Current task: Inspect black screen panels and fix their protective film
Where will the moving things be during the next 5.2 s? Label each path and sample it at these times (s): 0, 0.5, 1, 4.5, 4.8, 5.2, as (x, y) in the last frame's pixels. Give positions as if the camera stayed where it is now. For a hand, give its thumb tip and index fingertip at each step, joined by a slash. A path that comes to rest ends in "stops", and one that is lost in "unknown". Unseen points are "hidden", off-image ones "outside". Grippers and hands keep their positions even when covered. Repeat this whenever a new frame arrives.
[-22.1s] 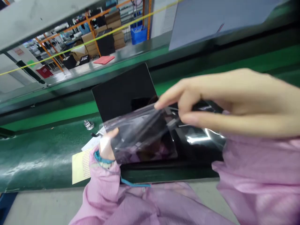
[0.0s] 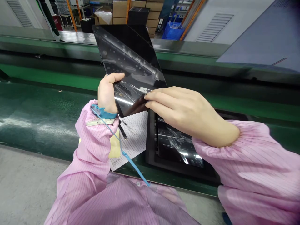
black screen panel: (130, 67) (131, 69) (136, 63) hidden hidden hidden
clear protective film: (131, 70) (132, 71) (137, 65) hidden hidden hidden
black foam tray: (192, 153) (192, 153) (192, 153) (181, 85) (167, 87) (167, 87)
yellow sticker sheet: (114, 146) (114, 146) (114, 146) (114, 146) (114, 146) (96, 144)
left hand: (121, 73)/(119, 74) (121, 74)/(118, 77) (128, 76)/(125, 75) (142, 89)/(137, 85) (143, 110)/(142, 105) (115, 150)/(106, 140)
right hand: (155, 105)/(150, 106) (159, 104)/(152, 108) (152, 107)/(155, 98) (249, 86)/(245, 86) (215, 86)/(218, 86) (146, 107)/(145, 105)

